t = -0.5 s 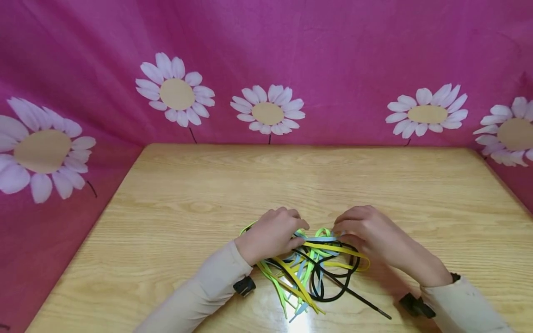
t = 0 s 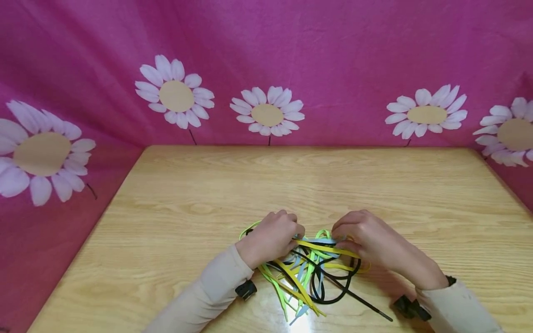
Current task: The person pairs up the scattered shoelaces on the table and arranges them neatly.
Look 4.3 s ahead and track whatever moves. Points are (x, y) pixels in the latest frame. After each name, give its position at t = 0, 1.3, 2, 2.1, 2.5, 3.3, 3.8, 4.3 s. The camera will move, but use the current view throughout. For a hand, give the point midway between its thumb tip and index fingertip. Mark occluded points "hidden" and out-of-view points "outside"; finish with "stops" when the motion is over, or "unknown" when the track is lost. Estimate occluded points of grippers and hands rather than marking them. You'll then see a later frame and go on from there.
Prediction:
light blue shoelace: (317, 240) (313, 221) (311, 199) (309, 196) (306, 193) (307, 190) (309, 192) (306, 188)
left hand: (302, 239) (280, 212) (255, 191) (249, 186) (232, 182) (203, 184) (192, 188) (191, 185)
right hand: (334, 239) (349, 226) (370, 211) (372, 207) (381, 203) (419, 196) (436, 192) (427, 194)

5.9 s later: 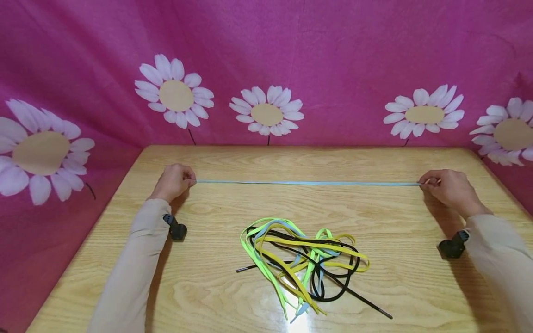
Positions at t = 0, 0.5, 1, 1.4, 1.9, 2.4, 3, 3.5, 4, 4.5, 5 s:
yellow shoelace: (316, 242) (316, 242) (316, 242) (316, 242) (316, 242) (316, 242) (317, 240) (319, 232) (323, 226) (322, 225) (323, 221)
left hand: (200, 181) (198, 179) (225, 191) (247, 202) (283, 219) (307, 233) (300, 238) (297, 234) (296, 233) (288, 233) (287, 232)
right hand: (418, 184) (416, 182) (398, 193) (376, 204) (342, 220) (330, 236) (333, 238) (340, 227) (349, 220) (353, 215) (358, 210)

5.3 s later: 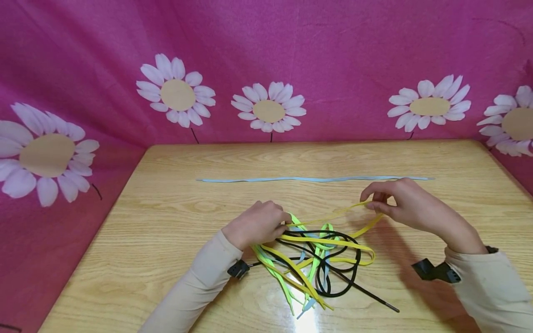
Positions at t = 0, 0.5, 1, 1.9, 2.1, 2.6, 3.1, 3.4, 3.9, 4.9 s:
light blue shoelace: (327, 247) (327, 247) (327, 247) (327, 247) (327, 247) (327, 247) (327, 247) (327, 247) (313, 235) (313, 221)
yellow shoelace: (328, 216) (328, 213) (324, 205) (317, 189) (317, 197) (314, 234) stops
left hand: (290, 227) (284, 221) (276, 211) (245, 191) (246, 197) (255, 221) (302, 231) (297, 232) (290, 231) (285, 219)
right hand: (363, 205) (366, 205) (375, 206) (390, 195) (389, 199) (386, 230) (334, 238) (324, 231) (323, 234) (337, 229)

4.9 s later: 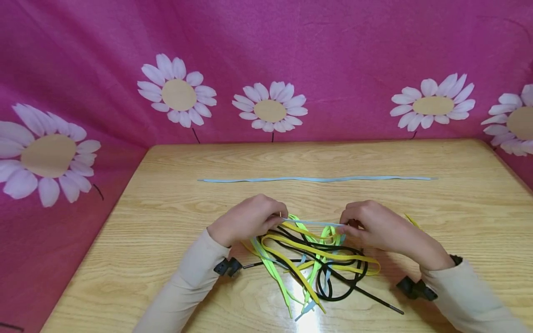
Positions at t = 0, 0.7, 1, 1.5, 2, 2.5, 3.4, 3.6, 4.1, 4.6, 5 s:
light blue shoelace: (314, 223) (316, 209) (317, 205) (317, 197) (316, 193) (317, 186) (315, 193) (317, 193) (316, 184) stops
left hand: (286, 219) (276, 211) (268, 205) (257, 198) (249, 194) (238, 189) (198, 191) (197, 188) (201, 181) stops
right hand: (339, 229) (358, 215) (363, 213) (374, 205) (381, 200) (400, 190) (436, 199) (443, 198) (434, 183) stops

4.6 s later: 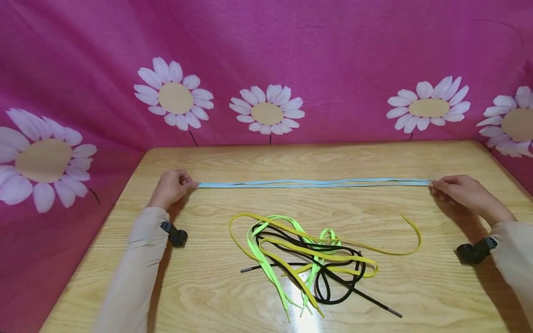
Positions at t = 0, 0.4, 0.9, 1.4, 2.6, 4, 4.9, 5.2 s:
yellow shoelace: (312, 239) (312, 239) (312, 239) (312, 239) (312, 239) (304, 224) (304, 214) (304, 210)
left hand: (201, 184) (201, 182) (202, 181) (200, 178) (251, 205) (256, 216) (222, 210) (213, 206)
right hand: (428, 186) (428, 187) (428, 185) (429, 185) (373, 207) (350, 231) (388, 222) (398, 217)

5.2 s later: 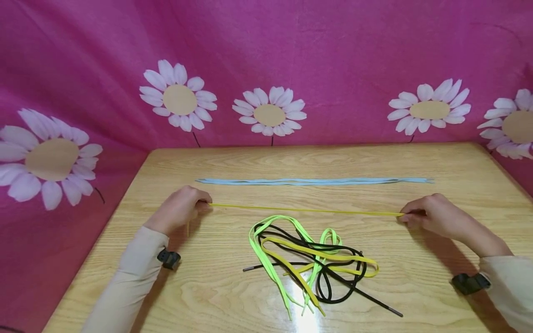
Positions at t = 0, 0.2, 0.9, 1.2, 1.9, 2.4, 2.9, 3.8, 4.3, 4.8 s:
yellow shoelace: (306, 210) (306, 208) (315, 199) stops
left hand: (216, 206) (209, 204) (204, 197) (204, 195) (203, 196) (200, 196) (190, 198) (240, 219) (298, 274) (291, 272)
right hand: (399, 218) (407, 216) (435, 200) (440, 195) (430, 192) (430, 193) (435, 192) (406, 212) (357, 254) (359, 259)

